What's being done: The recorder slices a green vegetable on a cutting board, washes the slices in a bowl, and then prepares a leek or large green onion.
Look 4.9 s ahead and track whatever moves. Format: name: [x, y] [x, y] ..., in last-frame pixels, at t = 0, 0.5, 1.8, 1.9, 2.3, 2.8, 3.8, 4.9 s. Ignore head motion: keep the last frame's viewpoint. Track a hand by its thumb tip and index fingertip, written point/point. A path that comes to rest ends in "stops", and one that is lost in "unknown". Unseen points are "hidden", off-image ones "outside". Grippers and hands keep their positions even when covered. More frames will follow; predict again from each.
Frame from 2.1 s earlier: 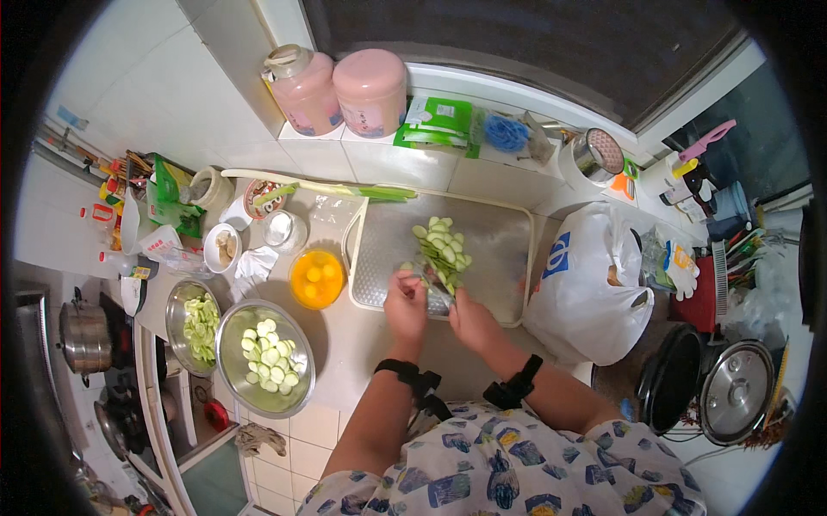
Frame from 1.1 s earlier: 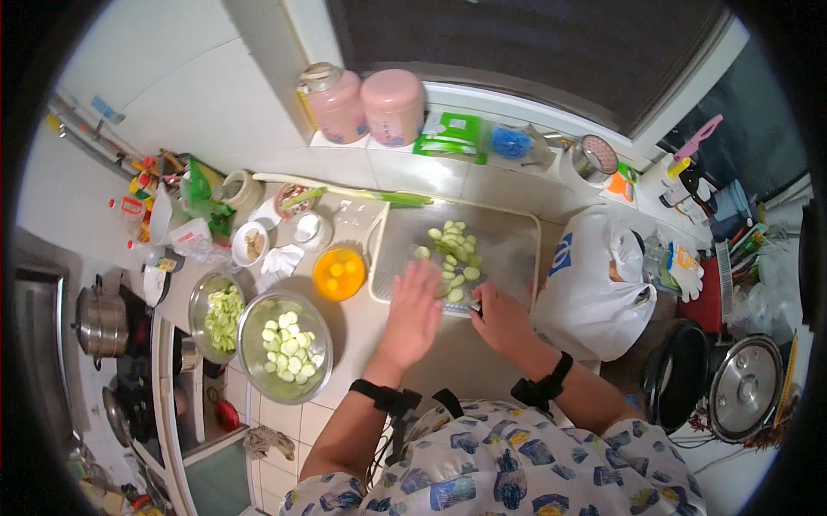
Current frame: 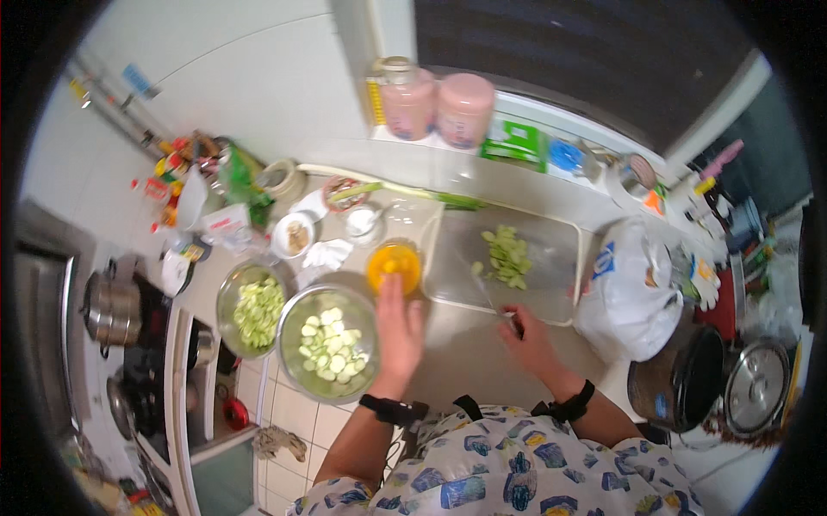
cleaver with black handle: [492, 298] [541, 280] [374, 339] [375, 340] [484, 275] [502, 290] [450, 293] [530, 265]
pile of fresh green vegetable slices: [507, 255] [508, 251] [323, 348] [323, 347] [330, 344] [330, 344] [323, 336] [331, 346]
left hand: [417, 306]/[392, 278] [516, 275]/[481, 233] [339, 323]/[322, 306] [346, 322]/[326, 301] [335, 331]/[322, 312] [472, 285]/[464, 267] [345, 346]/[335, 336] [317, 373]/[323, 354]
right hand: [501, 327]/[504, 319] [549, 302]/[549, 302] [383, 348]/[394, 354] [383, 349]/[393, 356] [500, 310]/[502, 319] [517, 318]/[522, 322] [463, 328]/[461, 310] [379, 211]/[384, 202]

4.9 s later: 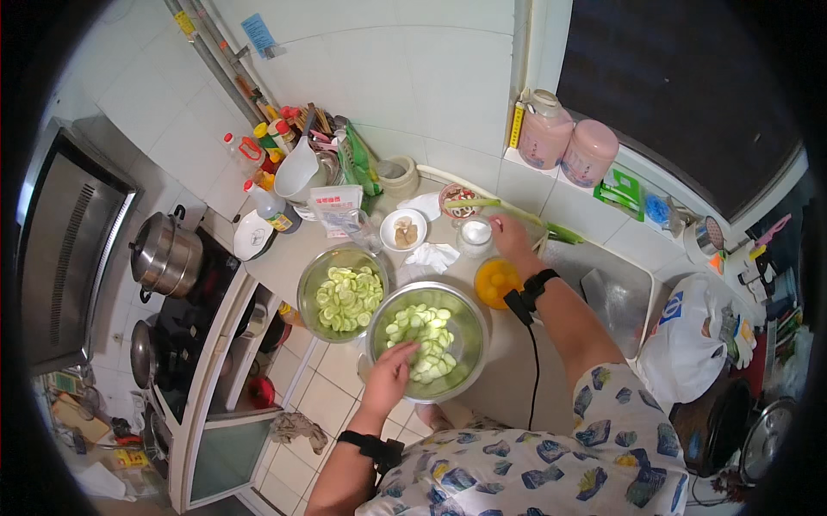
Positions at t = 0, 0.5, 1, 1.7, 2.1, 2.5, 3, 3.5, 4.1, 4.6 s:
smaller steel bowl: [344, 294] [344, 294] [344, 294] [344, 294] [344, 294] [344, 294] [325, 295] [352, 302] [380, 305] [367, 297]
white plastic spoon: [487, 230] [481, 226] [491, 228] [429, 302] [436, 339] [465, 306] [495, 227] [484, 244] stops
batch of pale green vegetable slices: [349, 298] [349, 298] [349, 298] [349, 298] [349, 298] [349, 298] [327, 300] [357, 303] hidden hidden
left hand: [405, 366]/[418, 348] [391, 367]/[397, 350] [384, 369]/[387, 352] [375, 375]/[372, 357] [368, 369]/[367, 355] [340, 327]/[357, 333] [335, 340]/[336, 332] [341, 356]/[335, 344] [358, 355]/[337, 334] [363, 352]/[362, 338]
right hand: [490, 225]/[494, 219] [487, 226]/[482, 225] [505, 223]/[499, 224] [470, 287]/[459, 288] [482, 318]/[473, 319] [517, 298]/[505, 295] [500, 233]/[507, 222] [501, 346]/[506, 337] [480, 338]/[489, 313] [384, 306]/[374, 290]

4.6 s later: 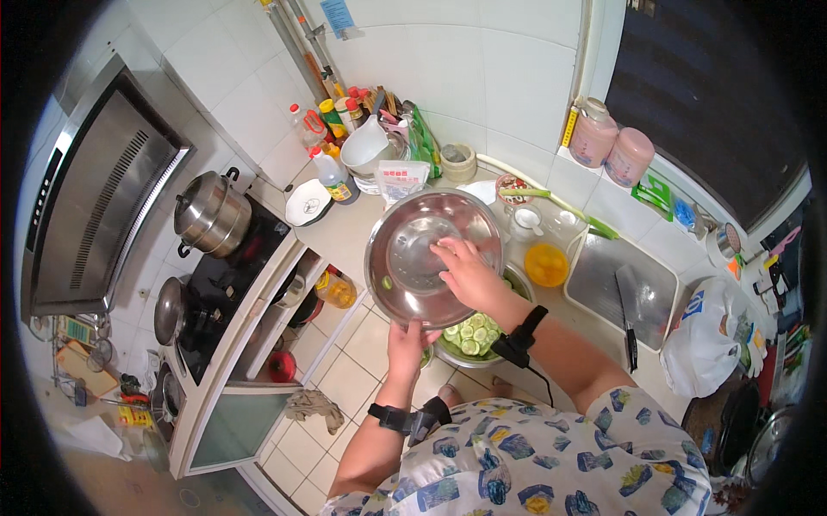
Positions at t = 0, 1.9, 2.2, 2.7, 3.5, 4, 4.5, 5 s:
large steel bowl: [481, 329] [476, 314] [480, 314] [436, 360] [226, 428] [180, 410] [179, 403] [177, 402]
smaller steel bowl: [434, 258] [357, 263] [390, 264] [404, 258] stops
pile of fresh green vegetable slices: [473, 334] [476, 318] [480, 318] [437, 358] [235, 430] [188, 412] [185, 403] [183, 402]
left hand: [417, 315]/[416, 304] [366, 305]/[367, 301] [388, 304]/[395, 305] [350, 375]/[351, 365] [224, 506]/[227, 503] [176, 461]/[181, 460] [156, 405]/[165, 406] [166, 407]/[172, 406]
right hand: [446, 270]/[439, 254] [531, 319]/[531, 310] [521, 325]/[519, 327] [483, 360]/[487, 358] [243, 424]/[251, 425] [191, 406]/[195, 407] [186, 403]/[191, 403] [184, 403]/[189, 404]

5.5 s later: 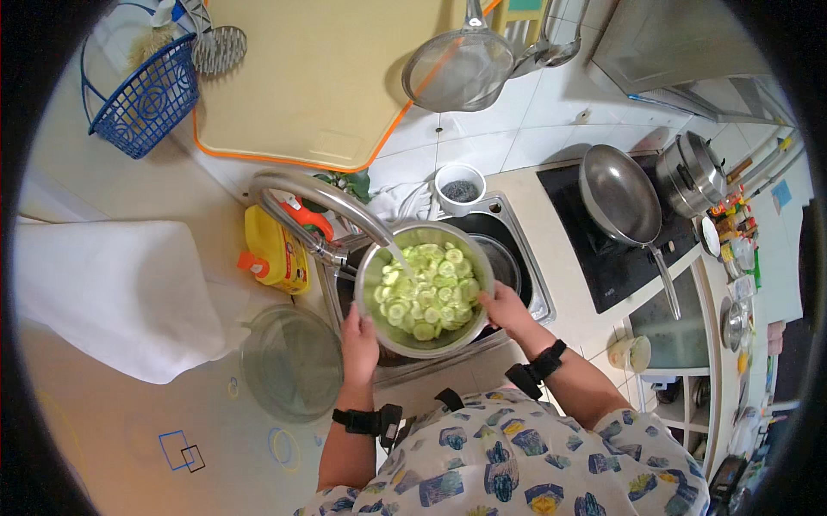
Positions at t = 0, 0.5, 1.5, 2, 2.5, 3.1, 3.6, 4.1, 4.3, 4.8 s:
large steel bowl: [424, 289] [431, 288] [427, 292] [427, 292] [427, 289] [425, 298] [430, 302] [433, 301] [434, 303] [441, 299]
pile of fresh green vegetable slices: [425, 292] [425, 294] [427, 295] [426, 295] [428, 287] [424, 302] [428, 306] [431, 305] [433, 307] [441, 302]
left hand: [363, 321]/[353, 305] [350, 324]/[342, 308] [398, 336]/[399, 331] [398, 335]/[389, 322] [355, 331]/[354, 317] [369, 327]/[366, 312] [390, 337]/[388, 325] [398, 341]/[390, 332] [413, 355]/[406, 353] [393, 330]/[387, 323]
right hand: [475, 295]/[473, 298] [480, 294]/[476, 298] [471, 306]/[468, 303] [466, 314]/[463, 312] [481, 302]/[477, 304] [476, 307]/[472, 309] [477, 305]/[475, 311] [477, 320]/[473, 321] [476, 317]/[472, 313] [485, 297]/[483, 295]

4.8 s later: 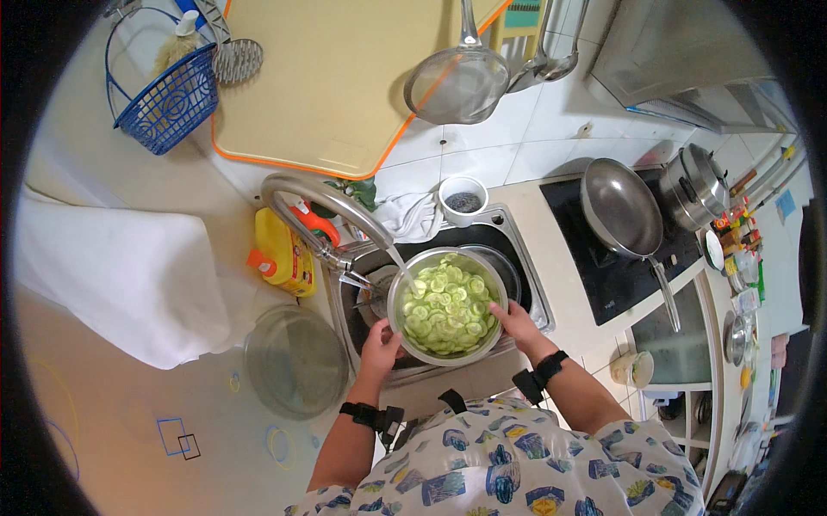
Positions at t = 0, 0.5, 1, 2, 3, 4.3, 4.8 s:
large steel bowl: [447, 306] [448, 316] [469, 314] [430, 302] [516, 293] [575, 289] [575, 289]
pile of fresh green vegetable slices: [447, 308] [447, 319] [466, 316] [430, 304] [513, 295] [572, 290] [572, 290]
left hand: [398, 333]/[393, 326] [434, 371]/[432, 372] [422, 362]/[422, 369] [345, 278]/[354, 283] [454, 302]/[456, 294] [343, 257]/[357, 265] [363, 267]/[377, 270]
right hand: [491, 306]/[489, 304] [493, 329]/[493, 322] [520, 321]/[516, 315] [483, 309]/[479, 301] [558, 304]/[552, 300] [480, 302]/[465, 298] [429, 268]/[413, 268]

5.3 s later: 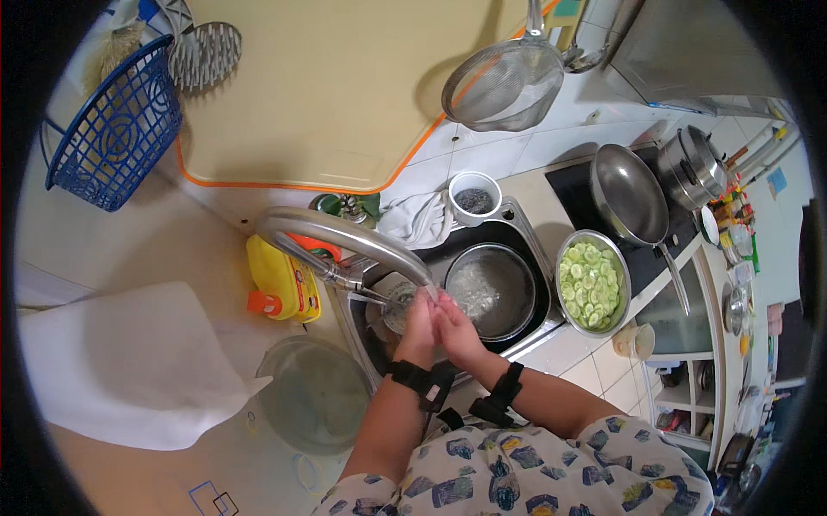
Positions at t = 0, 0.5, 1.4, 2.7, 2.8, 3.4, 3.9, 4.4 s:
white hand towel: [136, 364] [136, 364] [136, 364] [131, 353] [114, 339] [143, 272] hidden hidden
left hand: [419, 283]/[437, 285] [362, 282]/[370, 283] [419, 345]/[412, 326] [241, 449]/[231, 390] [234, 438]/[213, 386] [270, 382]/[251, 351] [480, 380]/[456, 347] [684, 360]/[675, 355]
right hand: [437, 308]/[431, 294] [454, 327]/[452, 318] [417, 334]/[404, 323] [185, 406]/[194, 391] [176, 405]/[195, 374] [199, 436]/[177, 394] [601, 413]/[600, 403] [624, 477]/[619, 473]

